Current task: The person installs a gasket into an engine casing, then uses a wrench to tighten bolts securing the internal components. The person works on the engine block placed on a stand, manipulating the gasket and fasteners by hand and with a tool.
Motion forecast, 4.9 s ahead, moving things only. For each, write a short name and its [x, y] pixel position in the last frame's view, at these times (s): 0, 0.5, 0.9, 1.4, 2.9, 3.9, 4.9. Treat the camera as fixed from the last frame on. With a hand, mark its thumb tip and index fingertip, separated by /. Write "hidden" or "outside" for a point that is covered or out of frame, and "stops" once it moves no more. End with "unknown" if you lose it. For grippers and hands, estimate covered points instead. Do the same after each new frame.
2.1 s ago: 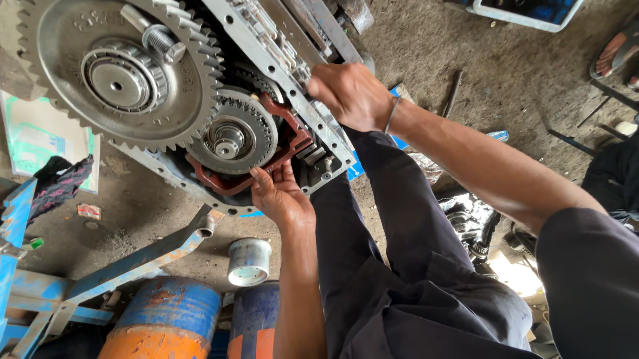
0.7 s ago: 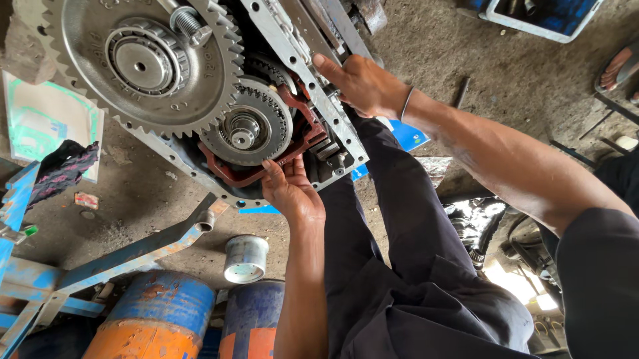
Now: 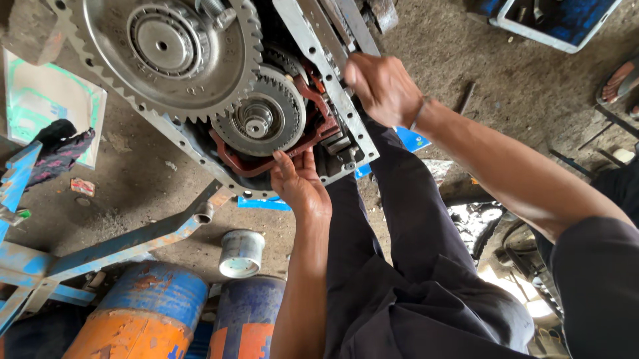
right hand: [344, 63]/[354, 83] [340, 51]/[362, 82] [339, 56]/[364, 90] [348, 54]/[367, 90] [351, 68]/[360, 77] [354, 59]/[365, 78] [341, 55]/[357, 85]

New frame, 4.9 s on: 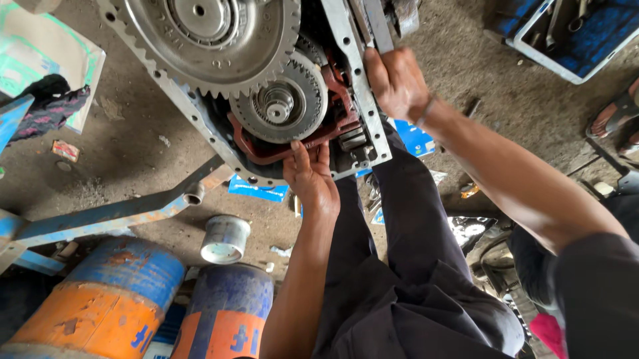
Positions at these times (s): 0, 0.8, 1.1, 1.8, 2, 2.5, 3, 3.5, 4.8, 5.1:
left hand: [291, 145]/[296, 134] [293, 146]/[296, 136] [289, 144]/[293, 135] [291, 145]/[295, 139] [289, 145]/[293, 140] [291, 144]/[292, 135] [293, 142]/[299, 138] [297, 140]/[306, 144] [296, 146]/[297, 138] [299, 148]/[303, 142]
right hand: [369, 48]/[379, 82] [371, 66]/[376, 79] [368, 52]/[380, 86] [372, 60]/[375, 74] [363, 54]/[369, 62] [364, 55]/[373, 74] [366, 57]/[361, 68] [359, 68]/[369, 67] [378, 56]/[383, 68] [381, 56]/[388, 76]

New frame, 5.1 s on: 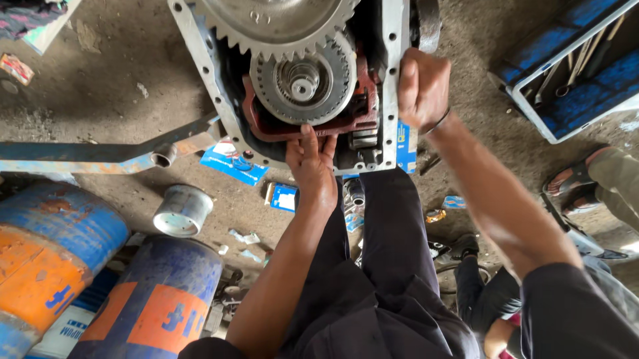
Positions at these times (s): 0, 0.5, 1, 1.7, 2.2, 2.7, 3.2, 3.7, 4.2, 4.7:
left hand: [305, 131]/[309, 126] [305, 128]/[306, 118] [302, 128]/[308, 125] [300, 125]/[305, 117] [303, 121]/[308, 122] [305, 126]/[310, 121] [302, 124]/[301, 116] [310, 124]/[316, 122] [308, 124]/[315, 120] [305, 125]/[307, 116]
right hand: [412, 62]/[409, 84] [411, 64]/[407, 79] [409, 62]/[403, 84] [405, 53]/[402, 66] [412, 59]/[412, 81] [406, 69]/[406, 76] [407, 59]/[409, 86] [414, 58]/[416, 70] [413, 60]/[408, 73] [413, 56]/[413, 85]

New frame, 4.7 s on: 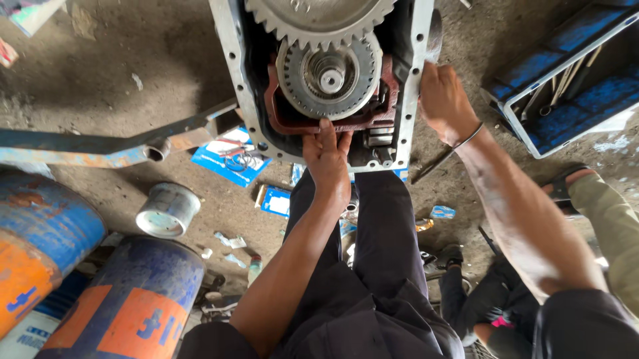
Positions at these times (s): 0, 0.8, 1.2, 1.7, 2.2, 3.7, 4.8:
red metal shift fork: [330, 127] [332, 127] [328, 129] [338, 125] [337, 126] [296, 120] [296, 120]
large steel pivot bolt: hidden hidden hidden hidden hidden outside [170, 73]
left hand: [324, 122]/[325, 113] [325, 121]/[326, 112] [321, 122]/[327, 119] [330, 122]/[329, 110] [330, 122]/[328, 112] [194, 116]/[204, 117] [202, 118]/[204, 114]
right hand: [429, 65]/[427, 93] [433, 60]/[434, 86] [429, 65]/[420, 72] [431, 83]/[426, 83] [435, 64]/[435, 92] outside [162, 48]/[145, 53]

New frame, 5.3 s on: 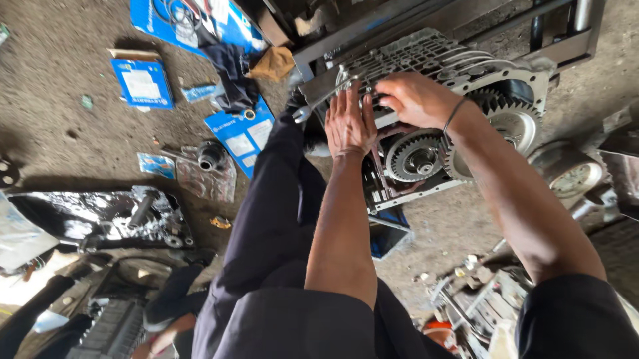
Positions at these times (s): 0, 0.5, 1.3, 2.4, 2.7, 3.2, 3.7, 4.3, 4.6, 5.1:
steel wrench: [319, 100] [319, 100] [319, 100] [319, 100] [319, 100] [319, 100] [319, 100] [334, 120] [350, 126] [361, 130]
left hand: [368, 95]/[358, 78] [365, 97]/[354, 82] [360, 91]/[343, 79] [366, 89]/[347, 73] [366, 90]/[347, 74] [363, 85]/[347, 73] [376, 77]/[366, 70] [335, 105]/[332, 86] [336, 149]/[342, 118] [361, 147]/[362, 119]
right hand: [389, 104]/[390, 98] [381, 105]/[383, 98] [379, 94]/[385, 86] [379, 95]/[389, 88] [379, 93]/[388, 89] [405, 62]/[420, 65] [448, 18]/[455, 35] [443, 32]/[456, 39] [446, 31]/[457, 40] [443, 34]/[454, 45]

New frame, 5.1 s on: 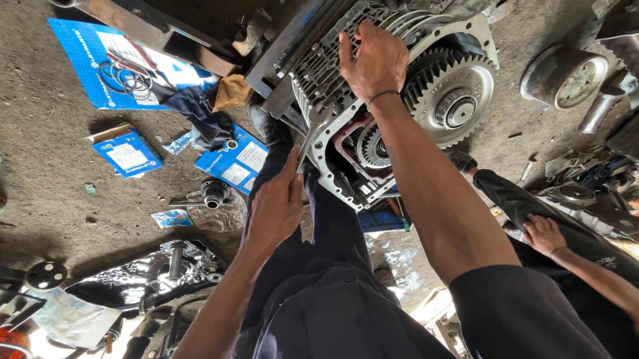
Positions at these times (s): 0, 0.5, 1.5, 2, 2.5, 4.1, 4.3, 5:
large steel pivot bolt: hidden hidden hidden hidden hidden hidden [329, 102] [317, 110]
steel wrench: [304, 152] [295, 151] [309, 145] [304, 143] [301, 145] hidden [327, 63] [331, 77]
left hand: [298, 178]/[293, 148] [287, 174]/[285, 162] [308, 175]/[309, 144] [297, 170]/[304, 137] [298, 170]/[305, 138] unknown
right hand: [343, 34]/[360, 39] [342, 37]/[360, 44] [341, 37]/[358, 44] [340, 37]/[358, 45] [337, 36]/[355, 43] [338, 30]/[353, 35] [340, 30]/[354, 36] outside

